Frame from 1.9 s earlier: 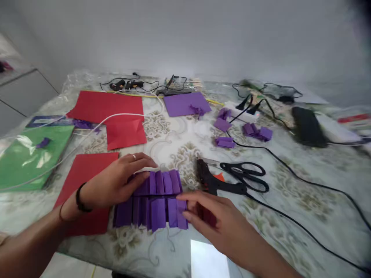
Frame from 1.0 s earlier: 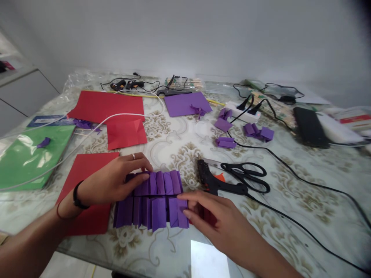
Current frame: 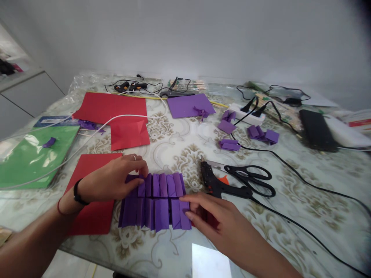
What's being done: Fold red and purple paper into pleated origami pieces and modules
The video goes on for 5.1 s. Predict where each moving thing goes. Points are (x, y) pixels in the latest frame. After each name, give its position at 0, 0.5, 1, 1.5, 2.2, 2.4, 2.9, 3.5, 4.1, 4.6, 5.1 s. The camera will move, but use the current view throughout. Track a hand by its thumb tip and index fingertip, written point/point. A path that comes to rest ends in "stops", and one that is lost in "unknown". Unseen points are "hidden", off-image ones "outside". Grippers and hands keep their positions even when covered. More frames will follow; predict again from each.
left hand: (141, 178)/(144, 180) (146, 177)/(165, 172) (150, 181)/(168, 178) (146, 181)/(151, 173) (145, 180)/(165, 188) (135, 184)/(166, 194) (131, 185)/(167, 194) (155, 192)/(164, 189) (157, 211)/(161, 205) (158, 210)/(164, 212) (157, 209)/(166, 212)
right hand: (187, 210)/(177, 203) (188, 208)/(177, 199) (187, 208)/(175, 193) (187, 206)/(175, 193) (185, 208)/(171, 192) (184, 209)/(170, 192) (179, 214)/(169, 192) (179, 217)/(169, 192) (183, 229)/(181, 200) (181, 229)/(172, 209) (181, 222)/(170, 207)

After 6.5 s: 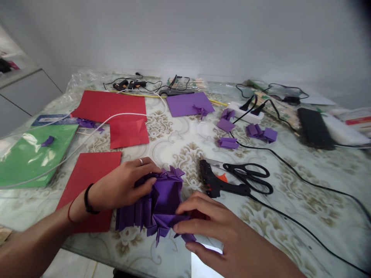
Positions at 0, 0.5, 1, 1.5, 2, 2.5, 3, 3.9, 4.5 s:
left hand: (154, 179)/(164, 176) (151, 175)/(154, 176) (155, 182)/(160, 178) (153, 176)/(157, 176) (146, 182)/(154, 181) (129, 180)/(127, 188) (121, 176)/(119, 182) (160, 189)/(162, 181) (158, 195)/(157, 185)
right hand: (188, 238)/(176, 235) (192, 216)/(181, 208) (189, 215)/(186, 216) (195, 219)/(183, 215) (208, 228)/(192, 217) (210, 228)/(198, 217) (206, 227)/(198, 216) (186, 217)/(173, 204) (185, 214)/(174, 202)

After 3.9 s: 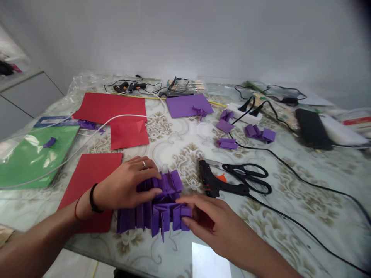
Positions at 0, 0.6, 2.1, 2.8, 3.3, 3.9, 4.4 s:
large red origami box: hidden hidden (163, 190) (163, 191) (165, 203) stops
left hand: (160, 189)/(162, 181) (158, 195)/(157, 185) (145, 203)/(157, 201) (158, 188)/(167, 184) (152, 171)/(157, 167) (152, 171)/(155, 169) (154, 176)/(152, 178)
right hand: (185, 216)/(173, 204) (185, 214)/(174, 202) (179, 221)/(174, 220) (188, 209)/(175, 208) (195, 224)/(184, 231) (193, 227)/(183, 233) (195, 228)/(183, 233)

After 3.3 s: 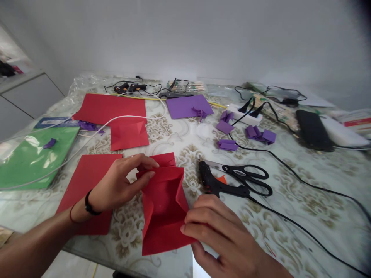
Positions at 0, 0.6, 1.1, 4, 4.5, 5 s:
left hand: (151, 172)/(156, 168) (151, 172)/(155, 170) (154, 178)/(151, 180) (143, 156)/(142, 157) (157, 196)/(160, 193) (151, 222)/(159, 207)

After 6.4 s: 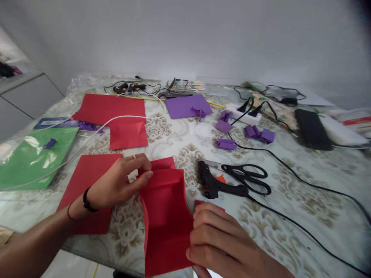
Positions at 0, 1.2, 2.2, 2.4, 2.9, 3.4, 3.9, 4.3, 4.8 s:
large red origami box: (166, 215) (160, 218) (160, 217) (160, 216) (158, 221) (168, 226) (168, 222) (169, 208) (166, 201)
left hand: (151, 172)/(147, 180) (151, 184)/(148, 190) (152, 184)/(149, 190) (152, 184)/(149, 190) (152, 185)/(149, 190) (152, 186)/(151, 190) (153, 194)/(167, 200) (159, 226)/(167, 215) (161, 212)/(170, 214)
right hand: (197, 247)/(189, 268) (152, 277)/(166, 252) (167, 268)/(159, 253) (180, 257)/(163, 253) (193, 261)/(184, 275) (317, 174)/(325, 171) (227, 237)/(215, 217) (199, 225)/(185, 225) (195, 215)/(186, 215)

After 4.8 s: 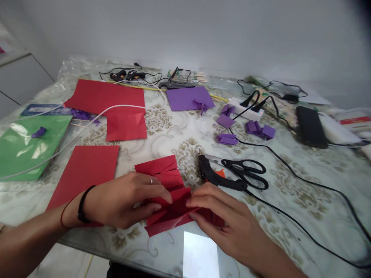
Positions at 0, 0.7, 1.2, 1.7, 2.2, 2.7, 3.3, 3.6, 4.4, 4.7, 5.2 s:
large red origami box: (166, 195) (167, 193) (167, 197) (167, 193) (170, 188) (167, 184) (165, 183) (167, 183) (170, 182) stops
small red origami module: (210, 215) (210, 215) (209, 212) (208, 210) (219, 218) (193, 203) (182, 197) (181, 199) (180, 201) (182, 201) (183, 202)
left hand: (161, 206)/(170, 208) (164, 208)/(164, 211) (167, 217)/(168, 209) (166, 216)/(176, 203) (168, 206)/(177, 196) (166, 202)/(173, 196) (167, 201)/(167, 194) (168, 200)/(174, 192) (174, 193)/(171, 194) (175, 188)/(174, 188) (169, 186)/(186, 183)
right hand: (196, 209)/(187, 209) (187, 205)/(187, 205) (187, 226)/(182, 216) (207, 218)/(202, 212) (219, 227)/(207, 217) (199, 212)/(190, 209) (184, 208)/(179, 192) (180, 210)/(179, 194) (184, 218)/(180, 220) (193, 222)/(192, 235) (194, 227)/(185, 233)

